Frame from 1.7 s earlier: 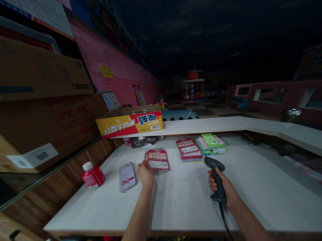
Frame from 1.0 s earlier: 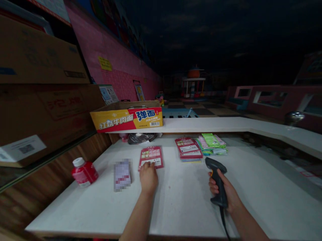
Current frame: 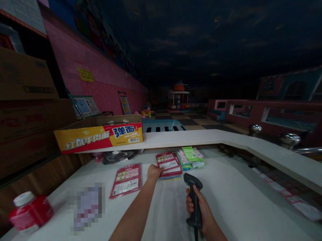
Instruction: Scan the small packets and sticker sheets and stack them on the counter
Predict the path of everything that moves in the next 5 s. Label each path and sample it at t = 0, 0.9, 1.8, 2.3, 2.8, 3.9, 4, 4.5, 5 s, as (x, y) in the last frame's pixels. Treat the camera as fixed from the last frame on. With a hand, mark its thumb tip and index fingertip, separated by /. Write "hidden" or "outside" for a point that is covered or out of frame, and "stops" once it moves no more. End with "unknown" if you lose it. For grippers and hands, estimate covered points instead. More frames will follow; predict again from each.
black barcode scanner: (194, 196) (193, 196) (181, 213) (175, 221) (192, 207) (203, 201) (202, 200) (201, 198) (201, 201)
red packet with white label: (168, 163) (164, 164) (143, 174) (145, 174) (133, 181) (129, 181) (125, 182) stops
red packet with white label: hidden hidden (170, 166) (170, 166) (170, 166) (170, 166) (170, 166) (169, 164) (155, 174)
left hand: (163, 168)/(160, 172) (158, 173)/(154, 171) (131, 197)/(133, 189) (131, 197)/(134, 190) (120, 194)/(118, 192) (137, 195)/(138, 187) (146, 187)/(148, 182) (163, 174)/(156, 172) (149, 188)/(147, 184)
right hand: (193, 185)/(188, 191) (193, 186)/(188, 192) (173, 205)/(175, 207) (163, 213)/(171, 220) (185, 195)/(184, 202) (201, 193)/(197, 195) (201, 192)/(197, 194) (200, 189)/(195, 193) (200, 192)/(196, 196)

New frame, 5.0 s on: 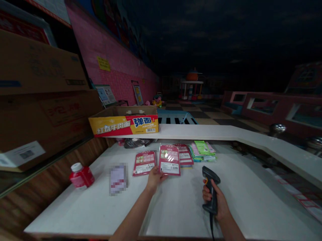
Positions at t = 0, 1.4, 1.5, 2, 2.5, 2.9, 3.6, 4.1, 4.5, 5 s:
black barcode scanner: (211, 187) (207, 190) (206, 189) (207, 189) (207, 188) (207, 186) (205, 184) (202, 185) (194, 192) (204, 186)
red packet with white label: (170, 160) (158, 162) (153, 161) (148, 164) (145, 163) stops
red packet with white label: (185, 154) (185, 154) (185, 154) (185, 154) (185, 154) (185, 154) (179, 154) (164, 159) stops
left hand: (165, 171)/(162, 167) (152, 174)/(150, 169) (148, 172)/(145, 168) (142, 174)/(142, 167) (150, 177)/(151, 171) (167, 163)/(168, 160) (174, 157)/(171, 158) (159, 171)/(156, 168) (158, 172)/(157, 170) (158, 172)/(156, 168)
right hand: (210, 180)/(206, 182) (207, 181)/(201, 184) (206, 182)/(201, 185) (207, 182)/(202, 184) (206, 182)/(203, 184) (206, 179)/(202, 182) (205, 177)/(201, 181) (201, 178)/(195, 181) (187, 185)/(188, 190) (202, 178)/(198, 182)

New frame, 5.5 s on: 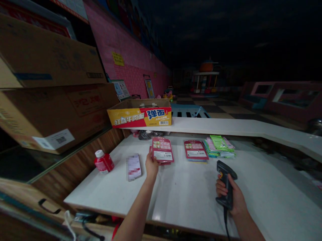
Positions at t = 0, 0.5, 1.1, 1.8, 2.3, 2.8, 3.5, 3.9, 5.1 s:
black barcode scanner: (226, 182) (226, 182) (224, 179) (223, 178) (222, 179) (215, 184) (227, 181) (228, 182) (226, 179)
red packet with white label: (196, 149) (196, 149) (196, 149) (195, 149) (184, 148) (183, 151) (181, 153) (162, 153) (158, 153)
left hand: (155, 157)/(153, 152) (165, 165)/(165, 162) (175, 160)/(177, 156) (189, 152)/(184, 152) (179, 160)/(177, 158) (177, 160)/(177, 157) (173, 161)/(171, 156) (153, 157)/(152, 152) (186, 157)/(183, 154)
right hand: (226, 175)/(222, 178) (226, 176)/(222, 177) (224, 173)/(219, 175) (224, 171)/(218, 173) (222, 172)/(215, 175) (208, 176)/(208, 181) (227, 174)/(222, 176) (227, 174)/(223, 176) (226, 172)/(221, 174)

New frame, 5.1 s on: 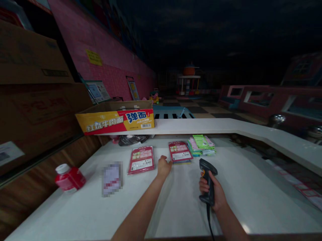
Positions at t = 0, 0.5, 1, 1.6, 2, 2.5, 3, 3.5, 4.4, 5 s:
black barcode scanner: (208, 179) (207, 178) (206, 178) (197, 184) (197, 184) (208, 178) (209, 179) (210, 179) (205, 177) (205, 179)
red packet with white label: (180, 151) (180, 150) (173, 155) (162, 153) (162, 153) (162, 154) (143, 160) stops
pink sticker sheet: hidden hidden hidden (177, 153) (177, 153) (177, 153) (177, 153) (177, 153) (180, 151) (171, 155)
left hand: (170, 161)/(167, 158) (172, 158)/(166, 157) (169, 162)/(168, 161) (158, 166)/(158, 163) (158, 166)/(158, 163) (157, 166)/(157, 163) (131, 170)/(131, 164) (146, 175)/(148, 167) (174, 157)/(166, 153) (169, 165)/(167, 166)
right hand: (207, 171)/(204, 175) (207, 170)/(202, 173) (207, 171)/(202, 174) (191, 176)/(192, 180) (190, 176)/(192, 180) (208, 171)/(204, 175) (209, 172)/(205, 175) (209, 172)/(205, 174) (204, 169)/(199, 173) (203, 170)/(198, 174)

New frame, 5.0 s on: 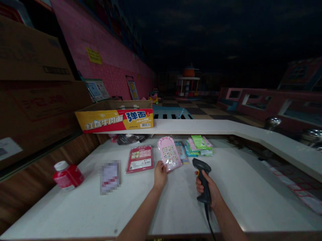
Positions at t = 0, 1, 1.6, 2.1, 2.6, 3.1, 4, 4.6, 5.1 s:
black barcode scanner: (203, 178) (198, 181) (201, 173) (201, 172) (201, 172) (201, 170) (201, 170) (197, 174) (194, 184)
pink sticker sheet: (170, 154) (170, 153) (161, 155) (144, 159) (143, 159) (142, 157) (140, 159) stops
blue sticker sheet: (182, 151) (182, 151) (182, 151) (182, 151) (182, 151) (182, 151) (174, 155) (167, 149) (166, 149)
left hand: (168, 164)/(166, 166) (166, 165)/(166, 165) (155, 165)/(156, 162) (139, 168)/(140, 161) (147, 172)/(142, 164) (147, 166)/(146, 160) (171, 161)/(166, 163) (165, 160)/(163, 161) (165, 160)/(163, 162)
right hand: (201, 170)/(196, 174) (191, 173)/(194, 178) (200, 167)/(196, 168) (200, 167)/(195, 168) (200, 167)/(195, 168) (200, 165)/(195, 167) (200, 163)/(195, 166) (193, 168)/(192, 169) (185, 180)/(189, 183)

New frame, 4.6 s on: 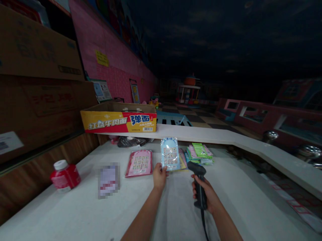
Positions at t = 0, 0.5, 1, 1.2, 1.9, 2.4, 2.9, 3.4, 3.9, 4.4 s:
black barcode scanner: (199, 182) (196, 192) (195, 178) (196, 179) (199, 179) (200, 179) (199, 177) (199, 176) (197, 176) (197, 193)
blue sticker sheet: (170, 154) (169, 155) (169, 154) (170, 156) (143, 158) (142, 163) stops
yellow sticker sheet: (182, 163) (182, 163) (182, 163) (182, 163) (182, 163) (182, 163) (182, 163) (182, 158) (174, 156) (170, 156)
left hand: (166, 166)/(164, 167) (166, 166)/(163, 168) (167, 167)/(164, 167) (167, 167)/(165, 167) (135, 169)/(133, 168) (140, 177)/(146, 171) (160, 172)/(162, 167) (173, 168)/(166, 162) (167, 168)/(166, 168) (167, 167)/(165, 167)
right hand: (195, 176)/(193, 177) (188, 187)/(191, 192) (191, 173)/(190, 175) (196, 171)/(192, 174) (198, 173)/(194, 174) (199, 173)/(195, 175) (199, 171)/(195, 173) (199, 169)/(194, 172) (196, 170)/(191, 172) (189, 185)/(193, 191)

